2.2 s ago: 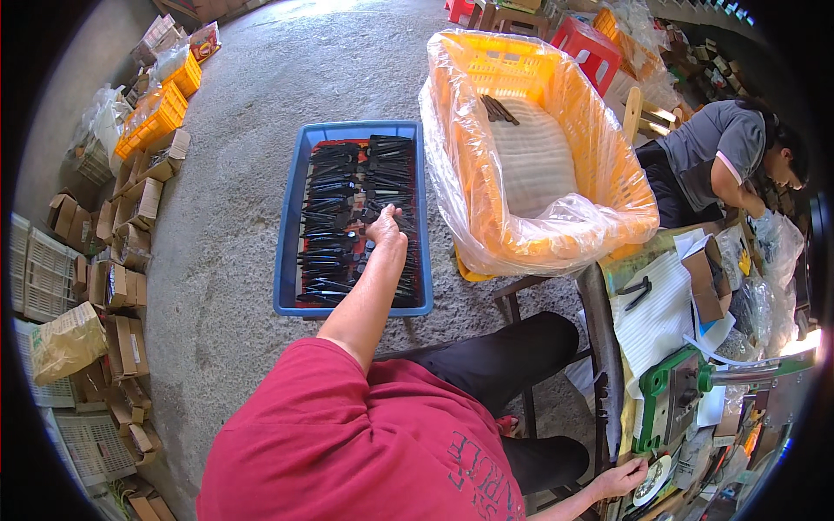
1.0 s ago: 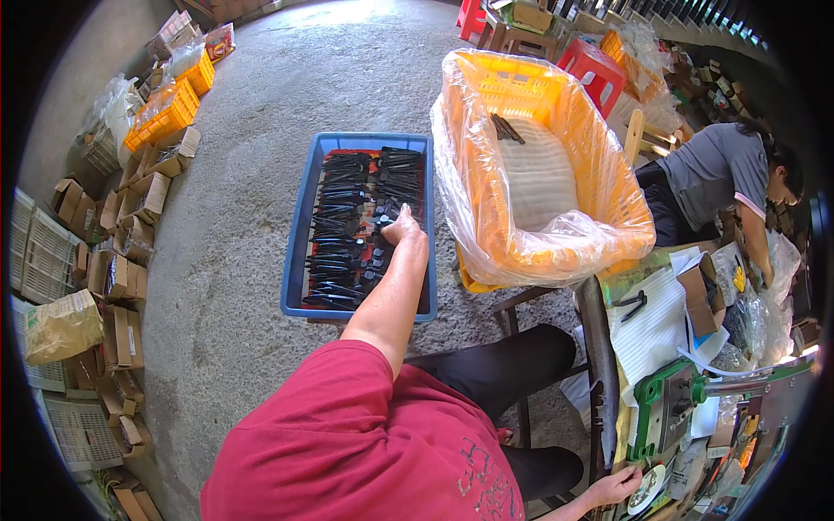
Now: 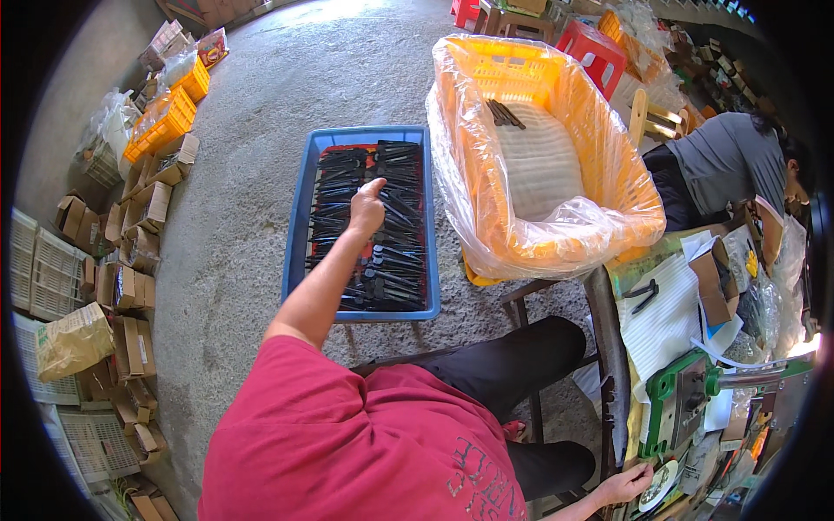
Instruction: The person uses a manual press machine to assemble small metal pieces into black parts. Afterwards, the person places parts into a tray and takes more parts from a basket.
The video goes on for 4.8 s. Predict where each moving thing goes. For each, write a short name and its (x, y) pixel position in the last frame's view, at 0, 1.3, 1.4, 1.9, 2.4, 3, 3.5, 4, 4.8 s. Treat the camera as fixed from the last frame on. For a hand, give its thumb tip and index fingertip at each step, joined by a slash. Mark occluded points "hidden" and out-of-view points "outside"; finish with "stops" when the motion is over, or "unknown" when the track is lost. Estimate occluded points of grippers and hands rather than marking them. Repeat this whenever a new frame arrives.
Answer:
left hand: (373, 195)/(380, 174) (367, 208)/(376, 195) (366, 210)/(373, 197) (363, 226)/(366, 212) (374, 208)/(387, 197) (378, 208)/(391, 203) (364, 213)/(368, 198) (362, 224)/(366, 219) (367, 214)/(371, 205)

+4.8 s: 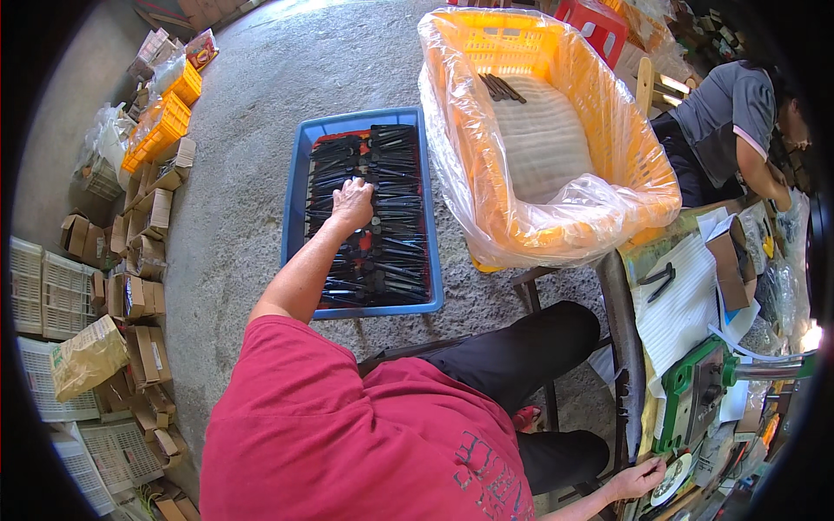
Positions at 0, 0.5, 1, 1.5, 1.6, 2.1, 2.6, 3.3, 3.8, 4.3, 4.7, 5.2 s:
black metal part: hidden hidden hidden (377, 197) (388, 183) (524, 61) hidden hidden hidden hidden hidden hidden
bunch of black parts: (508, 89) (508, 89) (508, 89) (508, 89) (508, 89) (508, 89) (508, 89) (501, 97) (500, 92) (607, 86) (709, 280) (694, 305)
left hand: (365, 203)/(369, 193) (366, 203)/(372, 188) (370, 206)/(376, 188) (378, 199)/(382, 186) (387, 187)/(391, 177) (528, 67)/(537, 57) (500, 84)/(508, 84) (490, 95)/(494, 94) (484, 90)/(487, 90) (588, 92)/(587, 91) (697, 263)/(699, 262) (685, 303)/(699, 294)
right hand: (660, 458)/(665, 458) (657, 459)/(662, 459) (657, 458)/(661, 457) (653, 459)/(656, 458) (652, 459)/(655, 459) (653, 462)/(657, 462) (658, 457)/(658, 461) (653, 466)/(653, 467) (645, 472)/(649, 472) (639, 468)/(646, 467) stops

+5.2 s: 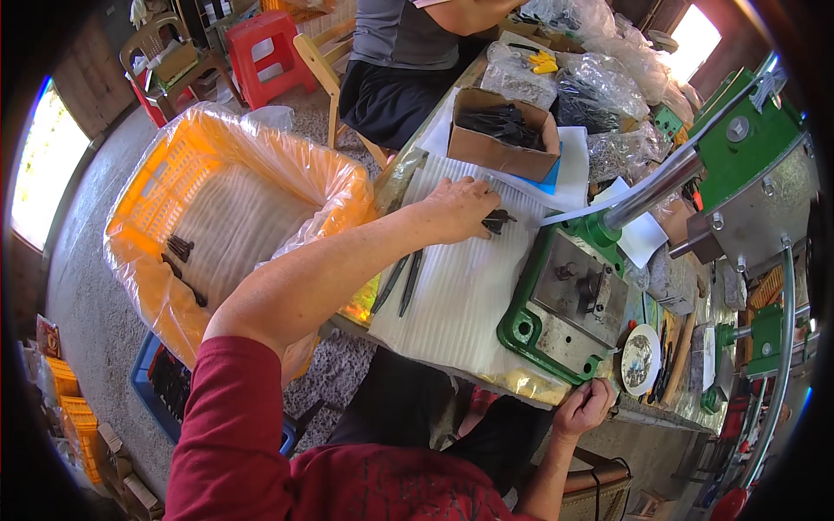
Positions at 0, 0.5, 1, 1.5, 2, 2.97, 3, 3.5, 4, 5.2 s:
bunch of black parts: (494, 220) (474, 225) stops
bunch of black parts: (180, 246) (180, 246) (180, 246) (188, 253) (185, 257) (200, 180) (208, 171) (497, 196) (500, 202) (490, 210)
left hand: (481, 229)/(491, 204) (478, 224)/(487, 180) (205, 198)/(206, 191) (185, 247)/(189, 242) (182, 251)/(185, 250) (212, 184)/(208, 187) (222, 178)/(218, 181) (483, 202)/(486, 188) (496, 217)/(498, 191) (200, 268)/(201, 266)

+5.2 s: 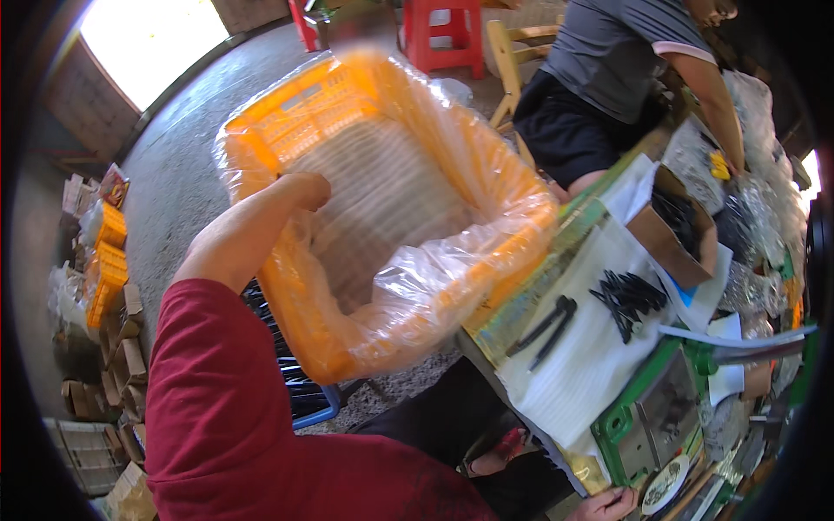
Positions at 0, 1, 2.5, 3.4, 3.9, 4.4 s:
small bunch of black parts: hidden (301, 237) (376, 141) (655, 285) (649, 288) (649, 288)
left hand: (315, 203)/(316, 201) (291, 232)/(295, 232) (373, 150)/(379, 150) (642, 281)/(652, 271) (641, 276)/(653, 265) (371, 161)/(373, 157)
right hand: (626, 487)/(629, 485) (627, 484)/(629, 484) (625, 483)/(629, 482) (611, 485)/(620, 482) (609, 484)/(619, 481) (622, 487)/(626, 485)

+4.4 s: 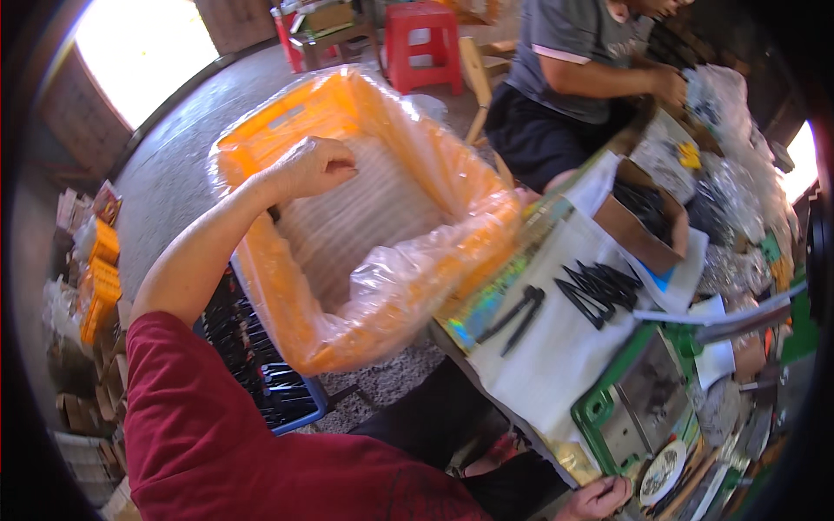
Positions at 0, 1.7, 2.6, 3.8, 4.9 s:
small bunch of black parts: (274, 214) (271, 223) (268, 220) (280, 224) (511, 180)
left hand: (349, 174)/(350, 170) (270, 216)/(271, 216) (268, 214)/(268, 212) (271, 214)/(275, 212) (496, 192)/(489, 194)

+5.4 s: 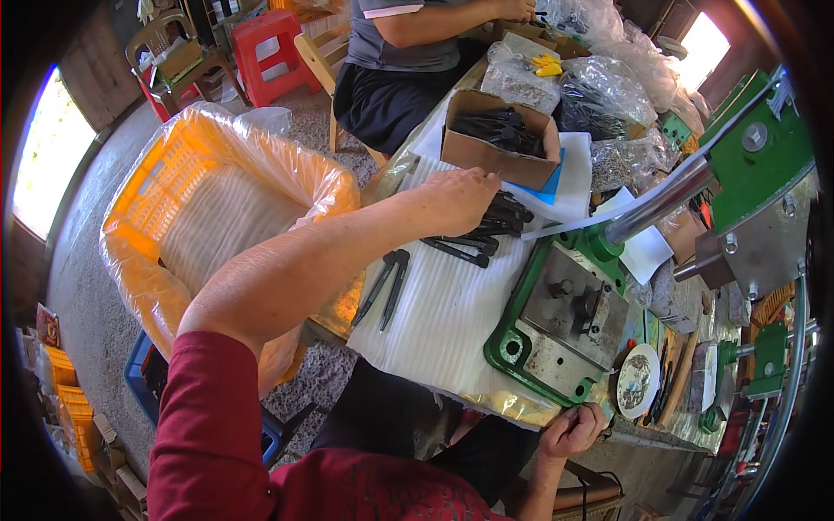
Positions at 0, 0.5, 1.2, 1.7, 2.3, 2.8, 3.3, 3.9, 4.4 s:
long black metal part: hidden hidden hidden hidden hidden (163, 222) (200, 200) (390, 353) (458, 421)
left hand: (484, 201)/(486, 189) (473, 217)/(489, 192) (171, 246)/(170, 246) (170, 277)/(170, 275) (168, 275)/(169, 274) (168, 219)/(167, 222) (194, 187)/(203, 185) (393, 343)/(404, 335) (462, 429)/(467, 418)

